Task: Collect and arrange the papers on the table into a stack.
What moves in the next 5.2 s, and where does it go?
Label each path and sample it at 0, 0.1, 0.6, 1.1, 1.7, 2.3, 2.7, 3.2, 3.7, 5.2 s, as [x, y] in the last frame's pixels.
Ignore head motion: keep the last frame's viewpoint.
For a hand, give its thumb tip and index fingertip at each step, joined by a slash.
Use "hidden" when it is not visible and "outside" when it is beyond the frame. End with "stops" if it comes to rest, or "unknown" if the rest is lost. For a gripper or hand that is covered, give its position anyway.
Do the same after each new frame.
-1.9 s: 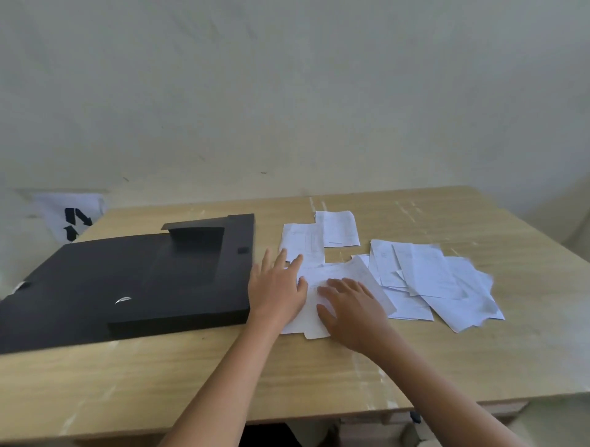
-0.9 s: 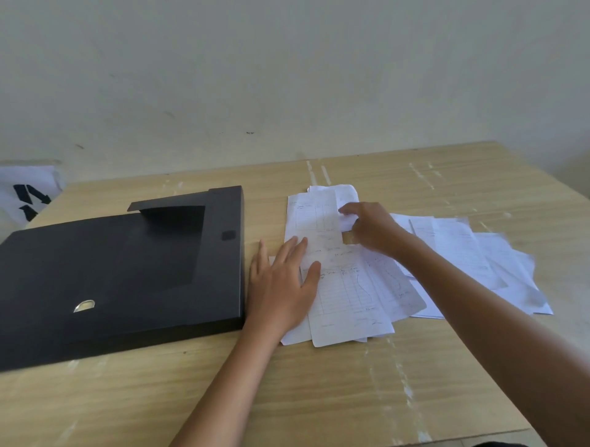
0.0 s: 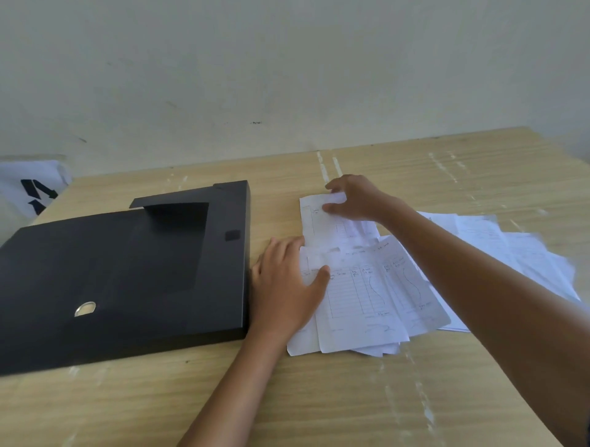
stack of white paper receipts: [358, 297] [357, 301] [364, 306] [364, 306] [364, 307] [396, 305] [395, 302] [404, 304] [407, 297] [402, 285]
white paper receipt: [334, 222] [335, 226] [345, 229] [345, 225] [351, 233] stops
loose pile of white receipts: [502, 253] [502, 253] [502, 253] [502, 253] [513, 286] [499, 284] [485, 282] [473, 286] [460, 279] hidden
left hand: [325, 263]/[306, 239] [326, 263]/[306, 239] [335, 265]/[307, 240] [342, 272]/[307, 239] [343, 268]/[330, 246] [387, 285]/[366, 252] [396, 285]/[365, 252] [394, 287]/[363, 255] [394, 286]/[365, 255] [476, 356]/[481, 300]
right hand: [324, 207]/[329, 187] [319, 213]/[322, 194] [337, 209]/[333, 204] [341, 201]/[338, 198] [435, 249]/[427, 238] [458, 273]/[452, 255] [500, 290]/[515, 276] [482, 276]/[496, 317] [478, 274]/[498, 315] [510, 290]/[495, 275]

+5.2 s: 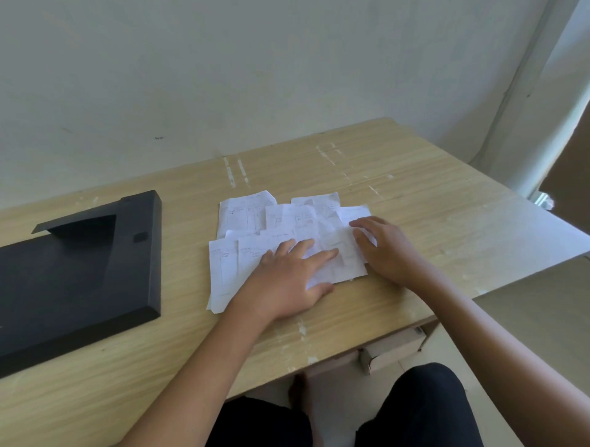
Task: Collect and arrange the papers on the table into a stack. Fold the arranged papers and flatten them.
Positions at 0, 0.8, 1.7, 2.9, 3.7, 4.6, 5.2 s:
stack of white paper receipts: [286, 247] [287, 249] [285, 250] [290, 253] [283, 249] [260, 249] [234, 238]
left hand: [334, 282]/[336, 243] [258, 256]/[232, 237] [252, 251]/[233, 234] [278, 247]/[234, 245] [269, 246]/[241, 244] [242, 239]/[231, 226] [223, 232]/[210, 229]
right hand: [357, 232]/[352, 225] [384, 243]/[372, 225] [358, 240]/[346, 239] [305, 241]/[335, 228] [300, 243]/[325, 217] [278, 231]/[277, 221] [243, 222]/[249, 208]

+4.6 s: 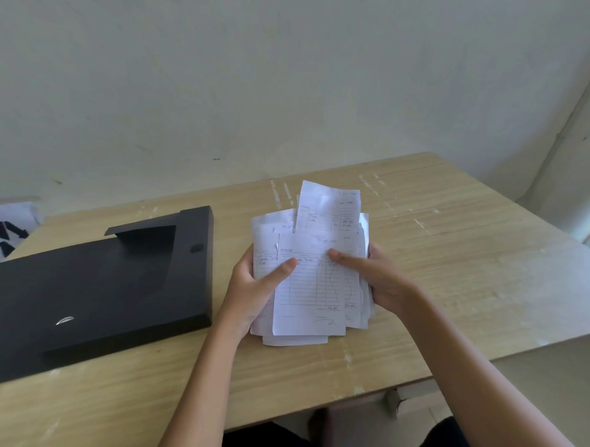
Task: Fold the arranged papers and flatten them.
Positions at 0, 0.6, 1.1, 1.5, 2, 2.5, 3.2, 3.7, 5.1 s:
stack of white paper receipts: [311, 272] [288, 258] [238, 254] [232, 263] [224, 271] [225, 273] [261, 233] [310, 236] [305, 243]
left hand: [296, 260]/[285, 247] [279, 252]/[265, 248] [227, 243]/[218, 236] [220, 251]/[210, 244] [213, 259]/[201, 252] [215, 261]/[203, 255] [261, 233]/[248, 228] [295, 244]/[289, 235] [304, 258]/[305, 243]
right hand: [330, 256]/[327, 246] [299, 245]/[304, 231] [326, 230]/[331, 233] [314, 250]/[334, 248] [313, 250]/[332, 238] [316, 250]/[324, 241] [312, 254]/[312, 241] [306, 265]/[365, 204] [307, 263]/[301, 239]

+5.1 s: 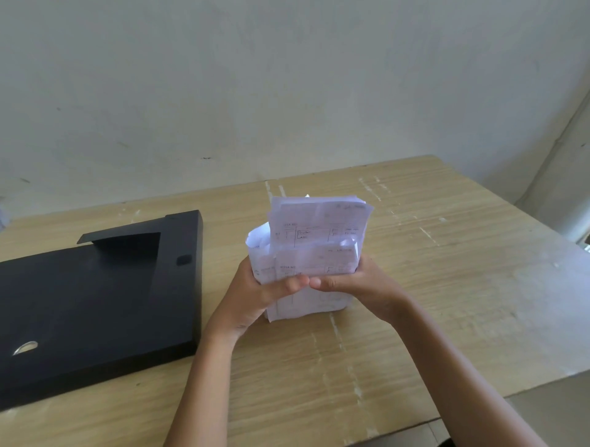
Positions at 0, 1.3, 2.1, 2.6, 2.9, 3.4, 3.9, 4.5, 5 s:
stack of white paper receipts: [309, 258] [303, 260] [301, 253] [299, 254] [318, 267] [308, 271] [292, 260] [297, 262] [301, 263]
left hand: [309, 278]/[309, 258] [303, 262]/[293, 248] [271, 253]/[261, 239] [282, 235]/[226, 179] [348, 250]/[329, 204] [302, 242]/[278, 188] [283, 261]/[273, 250] [283, 272]/[286, 264] [283, 281]/[283, 281]
right hand: [311, 282]/[303, 253] [349, 235]/[329, 255] [301, 274]/[308, 246] [304, 280]/[305, 261] [303, 278]/[303, 256] [309, 270]/[311, 255] [329, 235]/[311, 241] [312, 259]/[309, 263] [317, 270]/[315, 266]

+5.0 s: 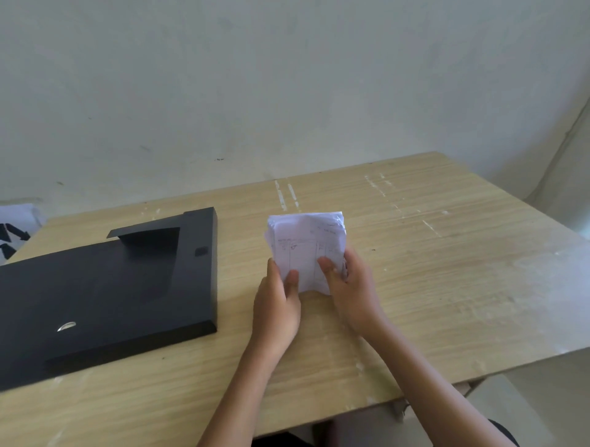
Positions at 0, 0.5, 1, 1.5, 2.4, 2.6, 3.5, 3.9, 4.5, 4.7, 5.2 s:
stack of white paper receipts: [307, 252] [301, 252] [297, 255] [315, 248] [307, 254] [310, 266] [306, 266] [312, 261] [308, 266] [315, 259] [321, 259]
left hand: [291, 269]/[291, 269] [278, 237]/[262, 215] [281, 260]/[280, 263] [294, 234]/[301, 230] [282, 262]/[276, 268] [286, 276]/[282, 282] [287, 289]/[271, 264] [279, 291]/[278, 266] [283, 293]/[278, 267] [296, 293]/[279, 255] [292, 287]/[282, 264]
right hand: [322, 258]/[319, 253] [309, 257]/[305, 243] [312, 270]/[309, 259] [326, 241]/[331, 245] [324, 252]/[334, 263] [325, 267]/[339, 278] [323, 273]/[330, 261] [327, 273]/[337, 262] [322, 277]/[332, 263] [327, 273]/[340, 245] [331, 274]/[338, 251]

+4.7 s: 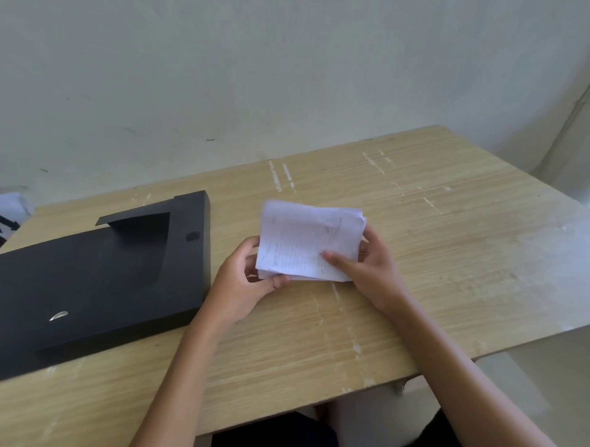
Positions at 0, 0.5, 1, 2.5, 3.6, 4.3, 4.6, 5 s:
stack of white paper receipts: [310, 241] [316, 240] [315, 243] [313, 251] [327, 247] [295, 227] [306, 230] [316, 230]
left hand: [291, 276]/[272, 238] [286, 271]/[275, 247] [281, 275]/[279, 271] [318, 264]/[271, 165] [321, 252]/[315, 249] [288, 241]/[281, 238] [294, 252]/[285, 254] [320, 204]/[299, 159]
right hand: [323, 255]/[336, 226] [326, 256]/[335, 231] [329, 257]/[333, 232] [329, 262]/[329, 250] [331, 263]/[332, 246] [332, 236]/[323, 242] [327, 244]/[328, 253] [333, 250]/[331, 256]

